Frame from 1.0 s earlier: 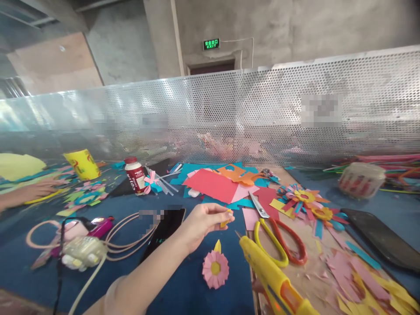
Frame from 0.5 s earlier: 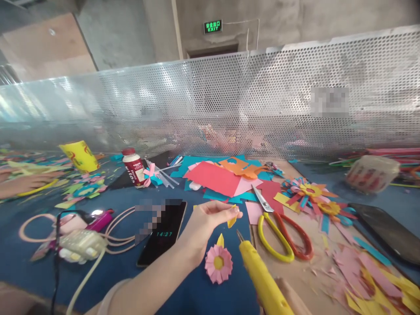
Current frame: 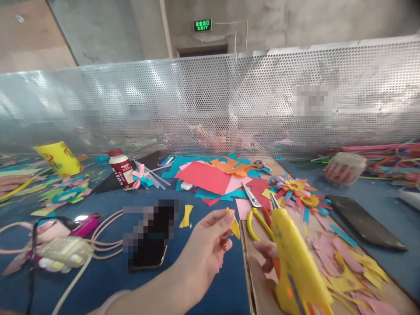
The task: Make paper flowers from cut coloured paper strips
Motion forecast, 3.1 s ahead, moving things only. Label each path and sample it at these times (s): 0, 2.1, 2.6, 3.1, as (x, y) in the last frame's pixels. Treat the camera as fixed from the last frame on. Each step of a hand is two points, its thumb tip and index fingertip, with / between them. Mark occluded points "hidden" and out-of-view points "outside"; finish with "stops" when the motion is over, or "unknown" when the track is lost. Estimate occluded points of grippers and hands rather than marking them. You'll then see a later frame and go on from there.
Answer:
yellow hot glue gun: (297, 262) hidden hidden (302, 273)
yellow paper leaf: (234, 226) (223, 224) (224, 227) (249, 254)
left hand: (233, 214)/(230, 217) (223, 218)/(220, 214) (223, 220)/(221, 217) (246, 246)/(239, 245)

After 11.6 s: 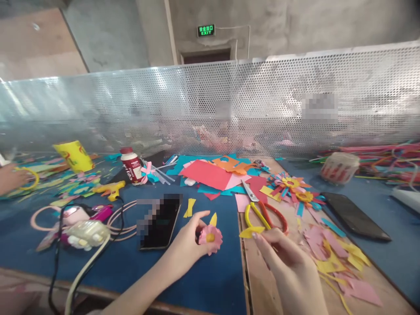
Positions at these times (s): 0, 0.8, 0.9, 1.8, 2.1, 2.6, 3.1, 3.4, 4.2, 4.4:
yellow paper leaf: (251, 232) (256, 237) (256, 238) (262, 236) (262, 236) (261, 237) (262, 237) stops
pink paper flower with yellow centre: (210, 238) (232, 249) (232, 248) (241, 245) (241, 246) (240, 246) (241, 247) (242, 247) (244, 250) (245, 251)
left hand: (218, 242)/(211, 214) (239, 246)/(233, 218) (239, 245)/(233, 217) (249, 242)/(239, 212) (250, 242)/(240, 213) (248, 242)/(239, 214) (248, 243)/(240, 215) (249, 243)/(242, 216) (253, 248)/(246, 218) (253, 248)/(248, 216)
right hand: (258, 235)/(258, 246) (259, 244)/(259, 254) (259, 243)/(259, 254) (264, 245)/(262, 254) (265, 244)/(261, 253) (264, 245)/(257, 250) (264, 243)/(258, 250) (265, 244)/(261, 254) stops

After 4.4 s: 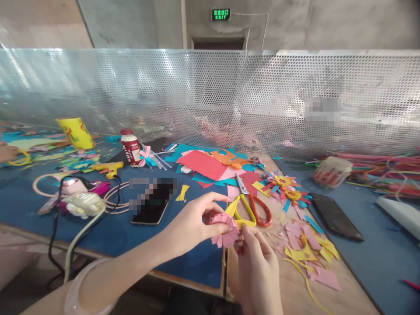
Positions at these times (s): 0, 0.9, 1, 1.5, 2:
right hand: (244, 228)/(239, 236) (250, 228)/(247, 242) (249, 228)/(247, 241) (249, 229)/(249, 245) (249, 228)/(246, 242)

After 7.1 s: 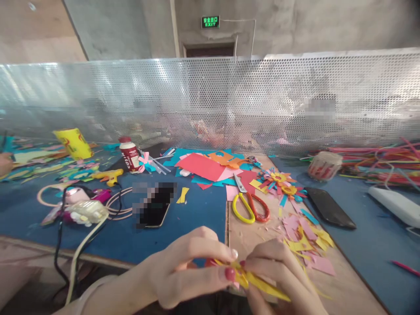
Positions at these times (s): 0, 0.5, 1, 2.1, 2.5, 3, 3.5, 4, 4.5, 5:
yellow paper leaf: (266, 287) (266, 268) (255, 197) (249, 204) (250, 207) (249, 202) (249, 202) (252, 211) (254, 218) (252, 220)
pink paper flower with yellow centre: (226, 271) (232, 260) (239, 199) (233, 205) (233, 206) (233, 205) (232, 204) (233, 205) (234, 211) (233, 212)
left hand: (217, 275)/(237, 265) (231, 259)/(237, 232) (237, 198)/(232, 184) (229, 202)/(228, 191) (230, 201)/(229, 191) (229, 201)/(228, 191) (228, 201)/(228, 190) (225, 205)/(228, 197) (223, 209)/(230, 211) (224, 210)/(231, 212)
right hand: (247, 274)/(246, 275) (251, 267)/(247, 264) (249, 196)/(244, 194) (240, 205)/(240, 209) (241, 208)/(241, 214) (248, 202)/(249, 215) (246, 203)/(248, 213) (241, 214)/(242, 203) (250, 215)/(245, 209) (253, 219)/(244, 213)

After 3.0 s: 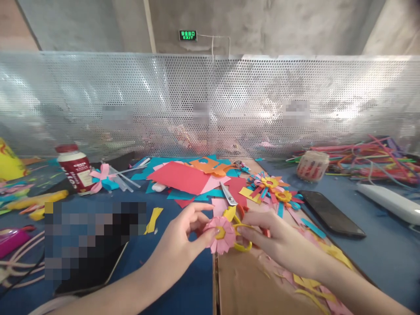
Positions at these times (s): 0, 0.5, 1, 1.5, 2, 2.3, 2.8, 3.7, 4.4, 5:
yellow paper leaf: (244, 227) (243, 227) (250, 245) (255, 259) (254, 264) (247, 262) (253, 266) (244, 234) (244, 232) (246, 244)
pink paper flower with yellow centre: (220, 234) (220, 232) (221, 237) (222, 251) (222, 253) (220, 254) (221, 254) (221, 234) (222, 241) (222, 245)
left hand: (215, 228)/(213, 211) (214, 228)/(213, 210) (208, 237)/(213, 224) (206, 247)/(217, 254) (207, 250)/(218, 258) (205, 247)/(218, 255) (207, 248)/(223, 256) (217, 232)/(217, 231) (216, 236)/(217, 233) (220, 234)/(221, 234)
right hand: (242, 227)/(246, 247) (240, 229)/(244, 245) (235, 251)/(234, 231) (249, 252)/(240, 245) (254, 261)/(239, 254) (251, 256)/(237, 256) (247, 261)/(232, 250) (230, 243)/(229, 234) (231, 233)/(228, 252) (225, 247)/(224, 256)

